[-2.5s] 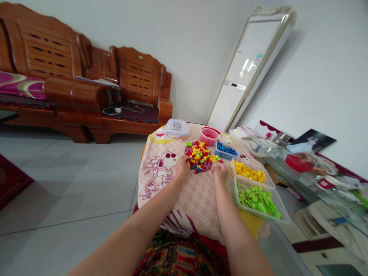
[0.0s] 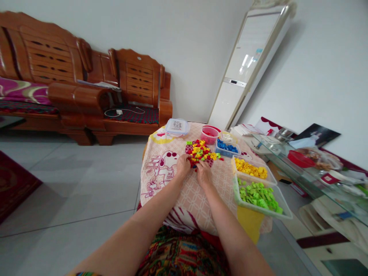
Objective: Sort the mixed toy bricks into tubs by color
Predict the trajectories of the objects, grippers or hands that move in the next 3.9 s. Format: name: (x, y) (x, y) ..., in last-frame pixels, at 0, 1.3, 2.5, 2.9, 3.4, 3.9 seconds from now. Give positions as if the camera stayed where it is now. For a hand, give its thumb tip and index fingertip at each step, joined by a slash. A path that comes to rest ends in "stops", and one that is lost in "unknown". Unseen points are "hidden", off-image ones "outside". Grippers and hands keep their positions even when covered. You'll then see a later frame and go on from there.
left hand: (186, 160)/(192, 157) (186, 161)/(192, 157) (185, 159)/(189, 154) (184, 160)/(189, 154) (189, 159)/(192, 156) (196, 161)/(197, 159)
right hand: (199, 168)/(195, 165) (215, 169)/(214, 165) (214, 185)/(210, 180) stops

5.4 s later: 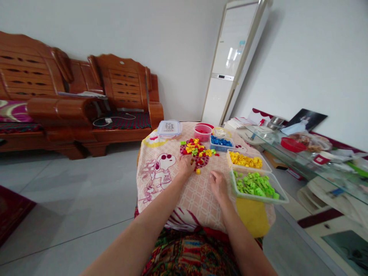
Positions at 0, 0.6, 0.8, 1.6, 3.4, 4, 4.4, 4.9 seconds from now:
small blue brick: hidden hidden (207, 167) (213, 167) (215, 147) hidden hidden hidden
left hand: (193, 163)/(195, 162) (194, 164)/(197, 162) (195, 163)/(199, 160) (199, 165)/(203, 165) (185, 158)/(186, 152) (193, 162)/(195, 152) (195, 163)/(198, 154) (182, 161)/(185, 153)
right hand: (212, 177)/(208, 172) (203, 167)/(202, 162) (203, 167)/(204, 164) (210, 166)/(210, 167) (210, 143)/(215, 139) (198, 157)/(196, 159) (203, 162)/(199, 160) (244, 169)/(241, 167)

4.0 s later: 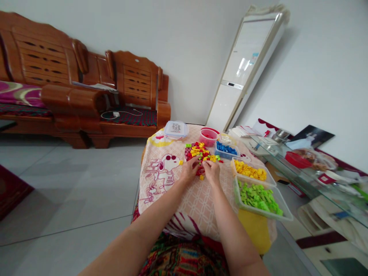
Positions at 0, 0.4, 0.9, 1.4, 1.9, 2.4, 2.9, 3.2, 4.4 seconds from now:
small green brick: (218, 157) (218, 157) (218, 157) (218, 157) (217, 160) (217, 164) (216, 169) (217, 169) hidden
left hand: (198, 166)/(201, 157) (200, 167)/(203, 158) (186, 163)/(190, 156) (189, 165)/(194, 162) stops
right hand: (203, 162)/(201, 163) (208, 167)/(204, 165) (250, 180)/(246, 177) (231, 170)/(227, 166) (217, 162)/(214, 158) (215, 165)/(211, 162) (217, 175)/(212, 172) (218, 175)/(215, 173) (218, 172)/(214, 167)

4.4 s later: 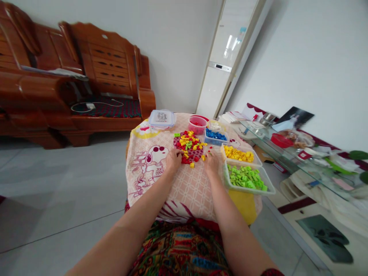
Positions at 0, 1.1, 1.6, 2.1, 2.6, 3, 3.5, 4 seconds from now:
left hand: (179, 155)/(183, 153) (178, 155)/(183, 153) (177, 154)/(178, 145) stops
right hand: (208, 159)/(204, 155) (222, 163)/(220, 158) (188, 148)/(185, 142) (193, 156)/(188, 154) (200, 151)/(197, 148) (197, 149)/(193, 147) (206, 155)/(203, 151) (220, 157)/(218, 154)

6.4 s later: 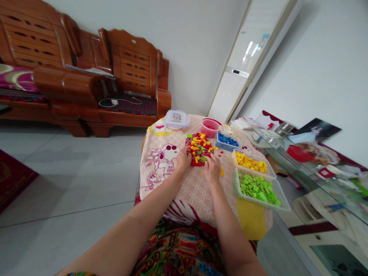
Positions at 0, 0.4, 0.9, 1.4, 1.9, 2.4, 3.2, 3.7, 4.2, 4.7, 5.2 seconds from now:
small green brick: hidden hidden hidden hidden hidden hidden hidden (212, 169) (245, 178) hidden hidden
right hand: (208, 162)/(204, 158) (206, 163)/(204, 161) (207, 163)/(205, 159) (207, 163)/(206, 160) (215, 164)/(214, 162) (229, 166)/(228, 161) (205, 162)/(203, 162) (211, 169)/(208, 167) (242, 173)/(241, 168) (214, 173)/(211, 169) (214, 174)/(211, 170)

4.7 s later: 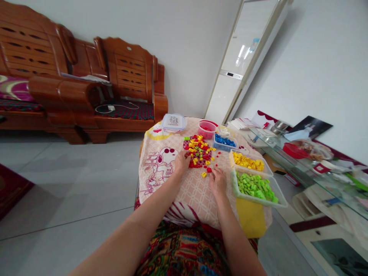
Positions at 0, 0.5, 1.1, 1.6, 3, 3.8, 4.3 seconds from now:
small green brick: hidden hidden hidden hidden (212, 170) (239, 177) hidden
left hand: (188, 157)/(189, 152) (186, 153)/(188, 149) (195, 155)/(196, 154) (195, 153)/(196, 151) (207, 165)/(210, 159) (204, 163)/(207, 158) (185, 144)/(185, 141)
right hand: (212, 175)/(209, 170) (213, 175)/(209, 171) (212, 175)/(208, 172) (212, 175)/(208, 172) (214, 173)/(211, 168) (237, 172)/(236, 166) (216, 179)/(214, 173)

